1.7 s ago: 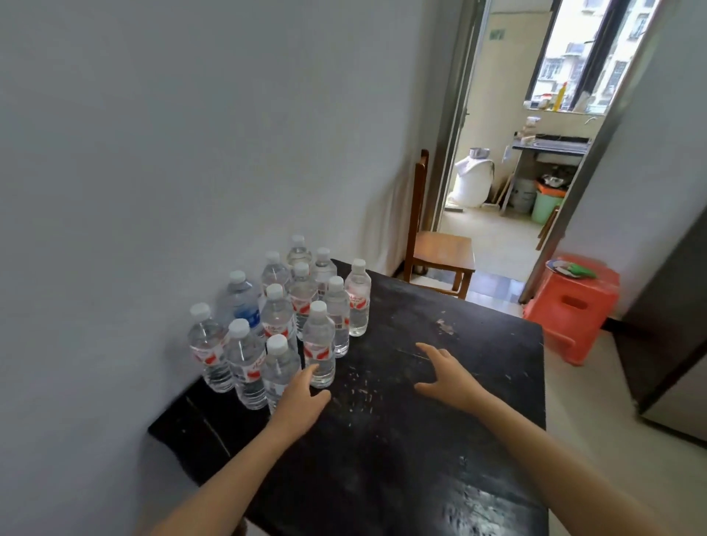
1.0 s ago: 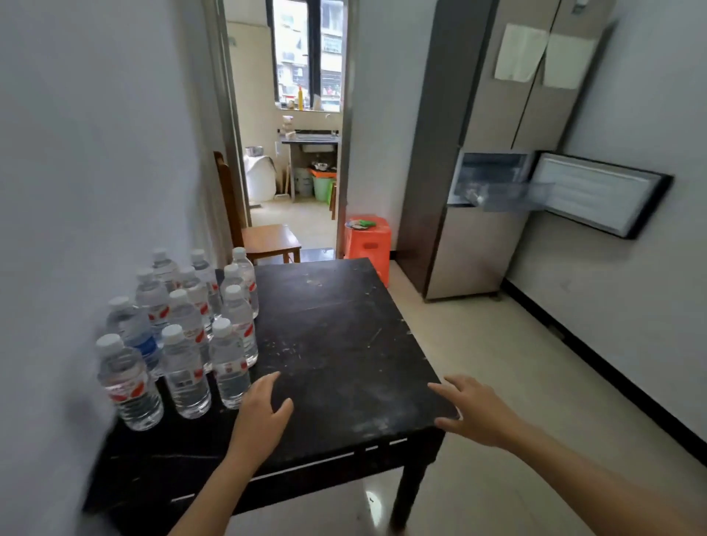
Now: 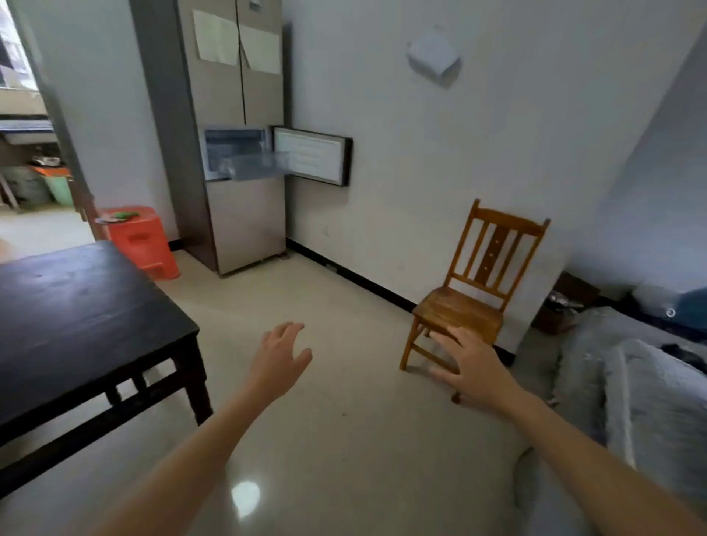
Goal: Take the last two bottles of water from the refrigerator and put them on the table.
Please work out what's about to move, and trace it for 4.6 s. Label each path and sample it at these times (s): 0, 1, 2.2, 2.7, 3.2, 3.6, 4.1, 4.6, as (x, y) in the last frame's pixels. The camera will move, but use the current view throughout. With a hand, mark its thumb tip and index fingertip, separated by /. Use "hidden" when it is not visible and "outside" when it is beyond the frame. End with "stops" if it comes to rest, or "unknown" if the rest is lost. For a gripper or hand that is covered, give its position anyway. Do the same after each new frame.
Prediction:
left hand: (308, 344)/(301, 319) (424, 260)/(417, 248) (370, 199)/(362, 192) (333, 182)/(326, 176) (320, 154)/(315, 150) (301, 157)/(294, 152) (267, 146)/(262, 143) (254, 149)/(248, 148)
right hand: (427, 364)/(429, 327) (521, 288)/(523, 269) (415, 201)/(408, 187) (385, 184)/(378, 174) (364, 162)/(358, 153) (339, 154)/(335, 146) (300, 141)/(295, 133) (273, 146)/(268, 140)

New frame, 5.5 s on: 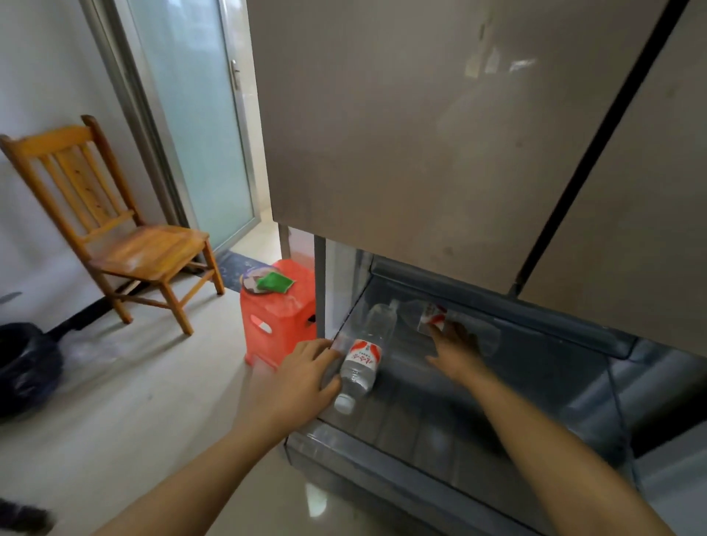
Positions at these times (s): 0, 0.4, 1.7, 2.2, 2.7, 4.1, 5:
clear water bottle with red label: (451, 325) (453, 324) (534, 453) (521, 471) (522, 470) (547, 431) (221, 507)
clear water bottle with red label: (366, 351) (366, 351) hidden (367, 360) (407, 377) (407, 345) (25, 491)
right hand: (425, 354)/(427, 318) (418, 326)/(418, 298) (498, 443)/(573, 426) (480, 455)/(561, 463) (480, 453)/(557, 461) (508, 426)/(594, 405) (182, 519)/(226, 414)

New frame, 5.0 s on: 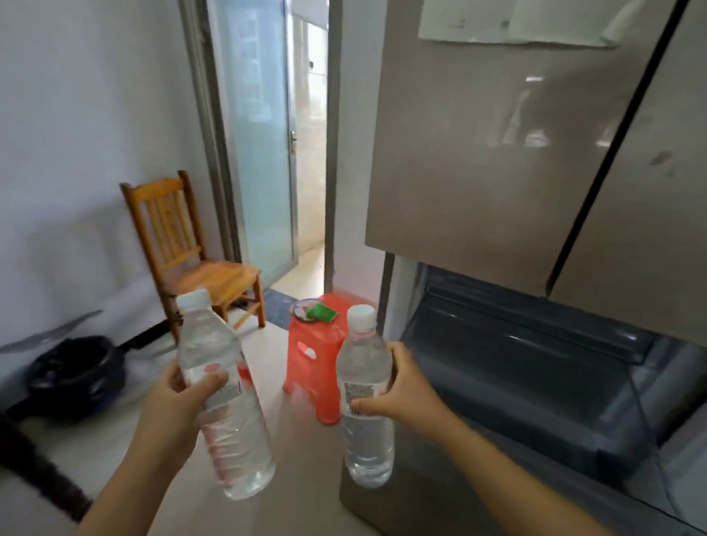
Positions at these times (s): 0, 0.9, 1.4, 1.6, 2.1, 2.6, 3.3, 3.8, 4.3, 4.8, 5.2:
clear water bottle with red label: (366, 400) outside hidden hidden hidden hidden outside outside outside outside outside
clear water bottle with red label: (224, 398) hidden hidden hidden hidden hidden outside outside outside outside outside
right hand: (345, 402)/(364, 348) outside unknown

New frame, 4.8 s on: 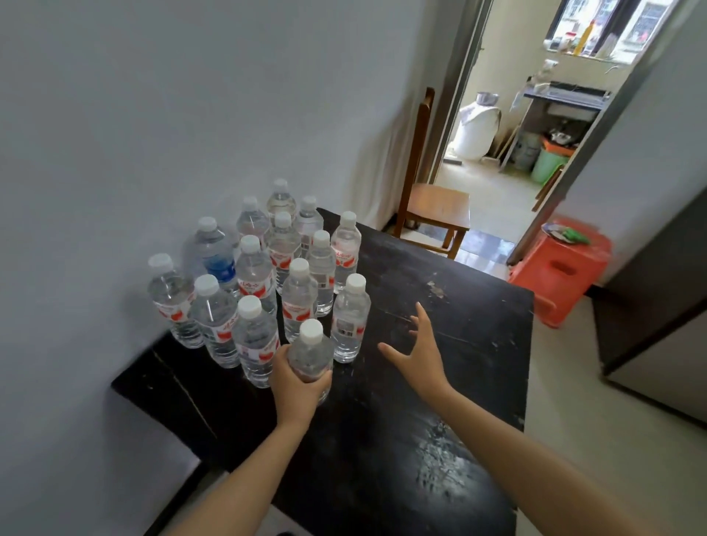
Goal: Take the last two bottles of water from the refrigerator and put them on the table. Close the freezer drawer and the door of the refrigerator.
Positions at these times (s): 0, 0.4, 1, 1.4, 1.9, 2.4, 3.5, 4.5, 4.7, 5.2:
left hand: (335, 372)/(301, 344) (292, 427)/(258, 399) (252, 425)/(223, 361) outside/(252, 460) outside unknown
right hand: (378, 344)/(416, 301) (392, 407)/(401, 367) (421, 485)/(448, 426) outside unknown

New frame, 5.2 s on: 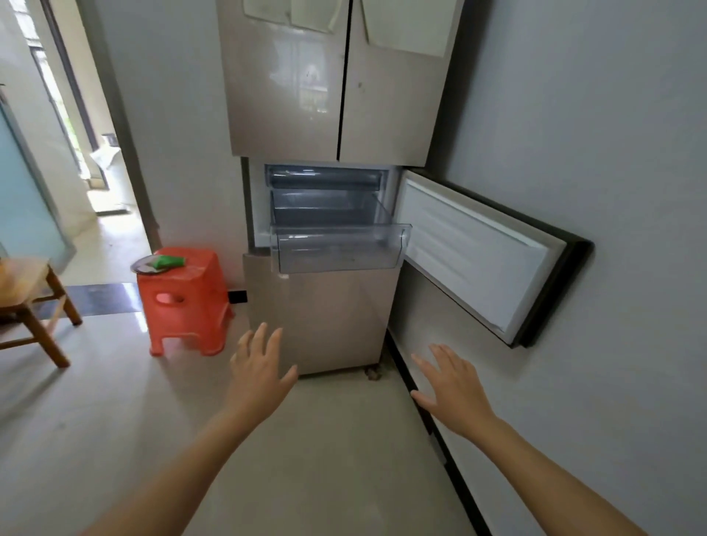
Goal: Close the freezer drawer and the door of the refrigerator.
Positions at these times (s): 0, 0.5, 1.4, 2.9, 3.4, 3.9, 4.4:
clear plastic freezer drawer: (335, 235) (335, 235) (335, 227) (323, 200) (319, 206) stops
freezer door with white lining: (486, 256) (486, 256) (486, 256) (486, 256) (472, 247) (467, 249) (424, 250)
left hand: (291, 369)/(274, 332) (327, 301)/(311, 271) (307, 271)/(308, 227) (319, 217)/(307, 197) (363, 219)/(357, 193) (391, 236)/(385, 207) (418, 213)/(421, 201)
right hand: (417, 427)/(419, 380) (400, 280)/(399, 256) (364, 254)/(358, 235) (379, 229)/(374, 200) (491, 223)/(508, 199) (518, 231)/(536, 228) (449, 219)/(450, 233)

